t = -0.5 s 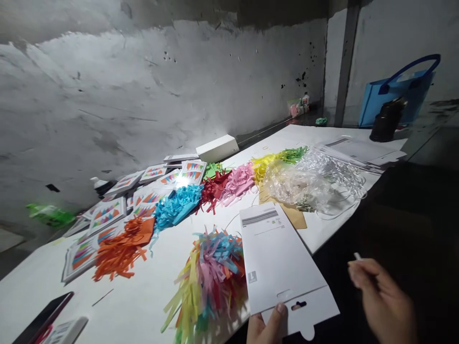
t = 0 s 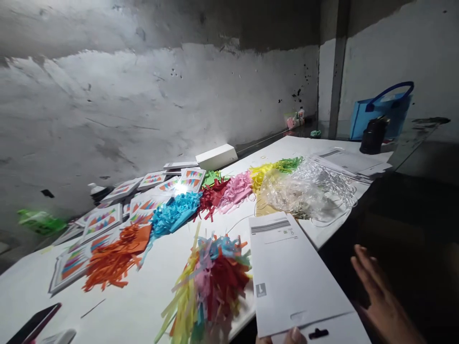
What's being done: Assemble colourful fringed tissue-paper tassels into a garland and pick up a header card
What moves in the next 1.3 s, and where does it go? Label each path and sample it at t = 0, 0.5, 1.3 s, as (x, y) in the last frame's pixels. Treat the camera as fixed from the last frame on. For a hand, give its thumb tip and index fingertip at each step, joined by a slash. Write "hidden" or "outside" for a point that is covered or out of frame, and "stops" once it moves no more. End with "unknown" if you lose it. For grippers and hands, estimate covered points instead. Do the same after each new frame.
white header card with hang slot: (279, 287) (280, 307) (256, 305)
right hand: (354, 289)/(358, 261) (322, 290)/(315, 275) (270, 287)/(260, 283)

